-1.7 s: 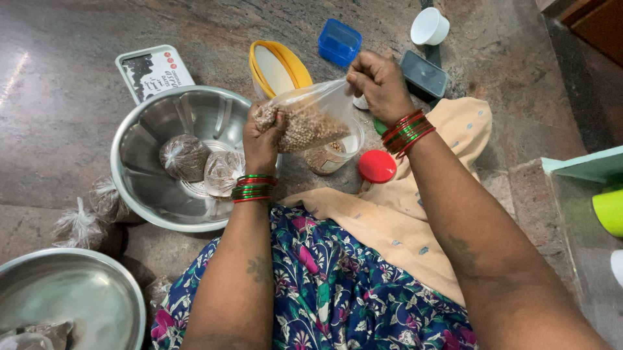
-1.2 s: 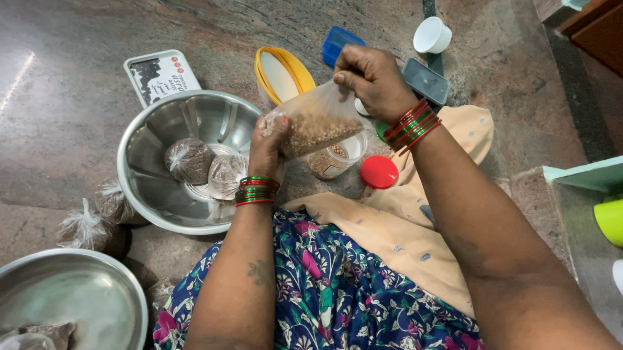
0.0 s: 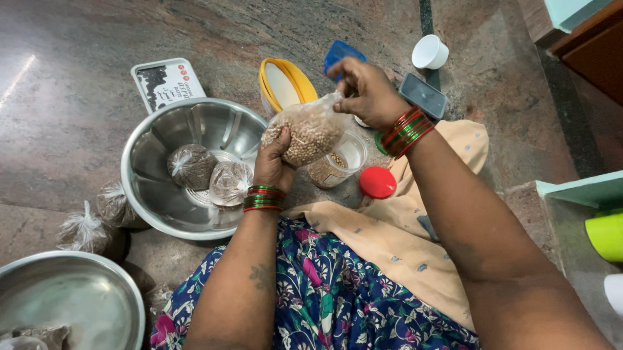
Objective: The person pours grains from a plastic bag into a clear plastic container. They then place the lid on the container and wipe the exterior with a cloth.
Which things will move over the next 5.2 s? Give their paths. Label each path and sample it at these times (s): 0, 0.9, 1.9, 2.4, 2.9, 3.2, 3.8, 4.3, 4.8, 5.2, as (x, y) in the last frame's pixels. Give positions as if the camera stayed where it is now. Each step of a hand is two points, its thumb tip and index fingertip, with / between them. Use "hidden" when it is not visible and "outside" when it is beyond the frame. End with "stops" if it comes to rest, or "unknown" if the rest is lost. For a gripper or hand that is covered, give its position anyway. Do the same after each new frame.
clear plastic bag of grains: (307, 129) (310, 139) (319, 130) (325, 138) (325, 142) stops
left hand: (286, 129)/(291, 115) (301, 139)/(304, 119) (302, 138)/(301, 115) (309, 137)/(305, 125) (308, 133)/(306, 127) (307, 135)/(305, 129) (307, 134)/(306, 128) (299, 126)/(299, 121) stops
right hand: (330, 107)/(324, 77) (330, 136)/(310, 108) (327, 129)/(328, 84) (358, 123)/(360, 121) (355, 127)/(356, 125) (356, 127)/(357, 126) (358, 124)/(359, 125) (358, 122)/(357, 123) (357, 124)/(357, 126) (357, 127)/(355, 128)

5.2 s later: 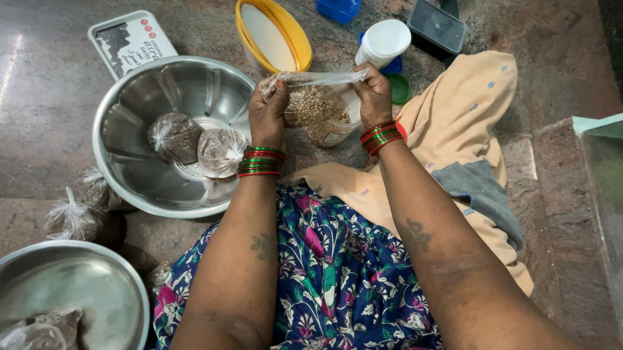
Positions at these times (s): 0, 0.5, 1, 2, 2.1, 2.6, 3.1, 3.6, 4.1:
clear plastic bag of grains: (313, 98) (313, 98) (311, 96) (314, 98) (314, 97) (312, 91) (312, 82) stops
left hand: (281, 81)/(283, 74) (282, 81)/(282, 73) (280, 79)/(281, 71) (281, 82)/(285, 75) (283, 81)/(284, 75) (297, 89)/(281, 69) (295, 76)/(279, 63) stops

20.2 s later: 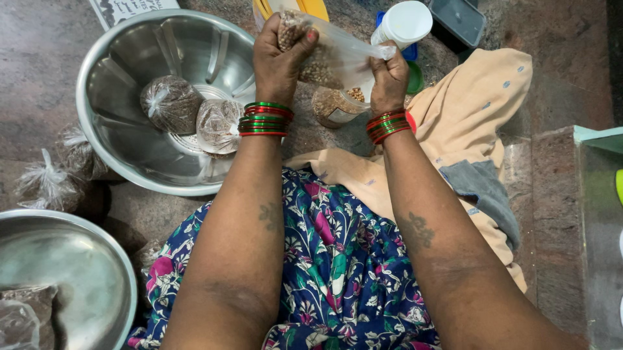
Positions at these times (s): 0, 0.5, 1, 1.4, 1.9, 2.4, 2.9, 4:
left hand: (314, 35)/(306, 30) (307, 31)/(304, 24) (308, 30)/(306, 27) (308, 31)/(304, 25) (309, 31)/(305, 28) (308, 29)/(304, 25) (310, 30)/(305, 25) (304, 27)/(302, 28)

